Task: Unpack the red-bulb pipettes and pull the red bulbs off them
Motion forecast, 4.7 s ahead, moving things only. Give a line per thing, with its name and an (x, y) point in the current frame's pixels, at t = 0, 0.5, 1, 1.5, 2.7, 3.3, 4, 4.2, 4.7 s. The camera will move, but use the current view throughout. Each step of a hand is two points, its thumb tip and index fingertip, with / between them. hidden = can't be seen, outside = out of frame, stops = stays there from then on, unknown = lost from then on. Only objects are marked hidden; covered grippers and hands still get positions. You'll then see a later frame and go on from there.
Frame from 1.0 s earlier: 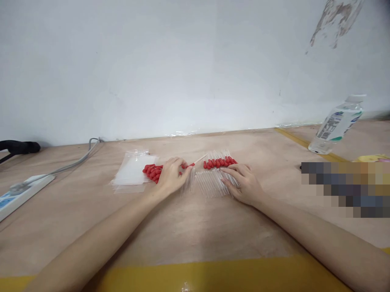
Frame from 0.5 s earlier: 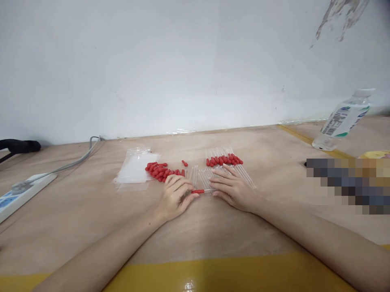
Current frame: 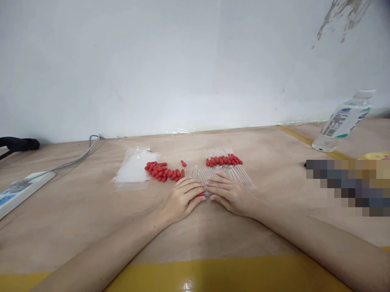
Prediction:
red rubber bulb: (200, 195) (202, 197) (196, 195) (166, 152) hidden hidden hidden hidden hidden
clear glass pipette tube: (208, 194) (208, 197) (213, 193) (236, 175) hidden hidden hidden hidden hidden
red rubber bulb: (208, 163) (208, 163) (208, 163) (208, 163) (207, 161) (196, 159) (198, 193) (201, 196) (204, 199)
clear glass pipette tube: hidden hidden hidden hidden hidden (203, 155) (210, 192) (208, 195) (208, 198)
left hand: (204, 198)/(208, 190) (202, 200)/(206, 197) (195, 199)/(199, 197) (167, 155)/(166, 151) (212, 169)/(206, 159) (194, 160)/(191, 164) (198, 197)/(201, 185) (204, 200)/(208, 193) (203, 202)/(209, 199)
right hand: (212, 198)/(206, 190) (215, 199)/(210, 198) (227, 196)/(218, 193) (235, 172)/(231, 171) (223, 186)/(219, 173) (227, 179)/(224, 173) (217, 194)/(210, 189) (215, 197)/(207, 190) (215, 202)/(209, 198)

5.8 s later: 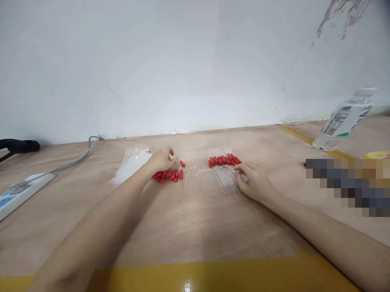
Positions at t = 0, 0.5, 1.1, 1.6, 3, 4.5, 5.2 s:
red rubber bulb: (211, 163) (211, 163) (212, 164) (193, 186) (201, 206) hidden hidden
clear glass pipette tube: hidden hidden hidden (206, 176) (209, 206) hidden hidden
red rubber bulb: hidden hidden hidden (209, 164) (209, 164) (209, 164) (196, 160)
left hand: (177, 160)/(174, 156) (189, 156)/(186, 158) (216, 159)/(208, 163) (192, 190)/(189, 189) (203, 208)/(207, 207) (188, 157)/(185, 158) (197, 162)/(192, 164)
right hand: (239, 172)/(234, 171) (230, 178)/(229, 176) (226, 178)/(226, 170) (220, 192)/(214, 172) (216, 209)/(211, 205) (229, 178)/(227, 173) (231, 178)/(226, 169)

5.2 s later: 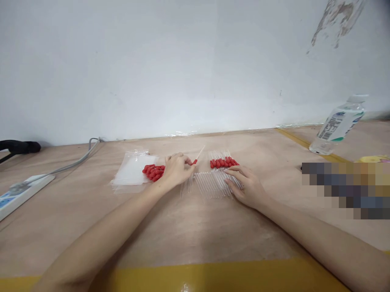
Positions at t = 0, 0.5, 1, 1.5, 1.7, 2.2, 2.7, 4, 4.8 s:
red rubber bulb: (194, 163) (196, 196) (197, 200) (199, 204) (199, 207) (162, 159) hidden hidden hidden
clear glass pipette tube: (200, 153) (207, 193) (205, 198) (206, 203) (206, 206) (240, 176) hidden hidden hidden
red rubber bulb: hidden hidden hidden hidden (211, 164) (211, 164) (211, 164) (213, 161) (198, 200)
left hand: (196, 165)/(191, 167) (194, 199)/(193, 196) (203, 203)/(207, 195) (201, 206)/(204, 203) (202, 209)/(203, 206) (170, 159)/(169, 158) (176, 165)/(171, 164) (213, 163)/(216, 162) (190, 205)/(196, 202)
right hand: (228, 180)/(224, 171) (214, 201)/(206, 188) (210, 201)/(204, 196) (215, 206)/(208, 201) (219, 208)/(210, 204) (237, 174)/(231, 170) (234, 178)/(228, 176) (230, 176)/(229, 174) (215, 196)/(206, 186)

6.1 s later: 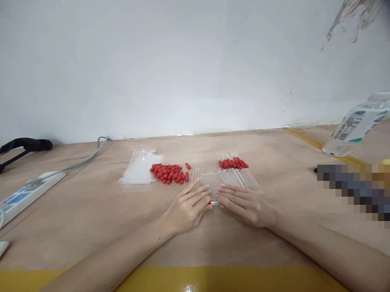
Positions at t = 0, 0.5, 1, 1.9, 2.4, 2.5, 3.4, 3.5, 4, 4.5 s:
red rubber bulb: (210, 203) (164, 163) hidden hidden hidden hidden hidden hidden hidden hidden
clear glass pipette tube: (215, 203) (245, 178) hidden hidden hidden hidden hidden hidden hidden hidden
red rubber bulb: hidden (221, 164) (221, 164) (221, 162) (214, 160) (210, 165) (210, 200) (210, 201) (209, 206) (201, 198)
clear glass pipette tube: hidden hidden hidden hidden (219, 152) (217, 154) (216, 200) (215, 200) (214, 206) (222, 196)
left hand: (210, 205)/(214, 202) (174, 160)/(174, 163) (170, 160)/(164, 160) (230, 167)/(221, 164) (216, 163)/(212, 164) (209, 170)/(206, 170) (211, 204)/(214, 198) (211, 205)/(215, 200) (210, 208)/(215, 204) (200, 200)/(205, 198)
right hand: (228, 206)/(217, 203) (246, 178)/(237, 172) (245, 177)/(239, 176) (239, 176)/(237, 176) (239, 177)/(236, 173) (238, 179)/(234, 165) (219, 204)/(213, 194) (219, 203)/(211, 196) (222, 210)/(216, 205) (239, 200)/(226, 197)

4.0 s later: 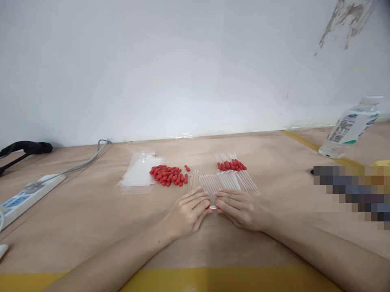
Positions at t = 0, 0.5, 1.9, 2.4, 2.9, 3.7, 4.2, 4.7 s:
red rubber bulb: (208, 208) (200, 199) hidden hidden hidden hidden hidden hidden
clear glass pipette tube: (213, 208) (221, 198) hidden hidden hidden hidden hidden hidden
red rubber bulb: (219, 166) (219, 166) (219, 166) (224, 162) (206, 173) (210, 204) (209, 208) (195, 197)
clear glass pipette tube: hidden hidden hidden hidden (215, 163) (214, 204) (214, 208) (251, 166)
left hand: (209, 210)/(213, 206) (199, 202)/(204, 200) (185, 156)/(183, 157) (233, 168)/(224, 167) (203, 178)/(201, 176) (211, 208)/(213, 204) (208, 210)/(210, 210) (194, 201)/(198, 196)
right hand: (221, 211)/(214, 207) (237, 201)/(225, 198) (243, 176)/(241, 177) (248, 170)/(246, 175) (239, 180)/(236, 161) (218, 210)/(211, 204) (221, 212)/(216, 210) (253, 167)/(253, 170)

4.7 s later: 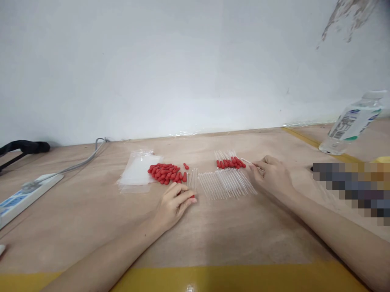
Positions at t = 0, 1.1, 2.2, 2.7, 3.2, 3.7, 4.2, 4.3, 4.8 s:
red rubber bulb: (193, 196) (165, 159) hidden hidden hidden hidden hidden hidden hidden
clear glass pipette tube: (250, 164) (247, 177) hidden hidden hidden hidden hidden hidden hidden
red rubber bulb: (219, 164) (219, 164) hidden (191, 171) (189, 186) (201, 197) (205, 208) (205, 209) (203, 213)
clear glass pipette tube: hidden hidden hidden (199, 158) (205, 181) (213, 196) (210, 206) (211, 208) (211, 213)
left hand: (193, 199)/(196, 194) (174, 161)/(170, 164) unknown
right hand: (252, 165)/(252, 168) (245, 172)/(244, 176) (245, 172)/(242, 173) (246, 169)/(245, 172) (248, 166)/(247, 169) (219, 198)/(214, 192) (216, 208)/(216, 208) (217, 210)/(217, 209) (222, 214)/(218, 213)

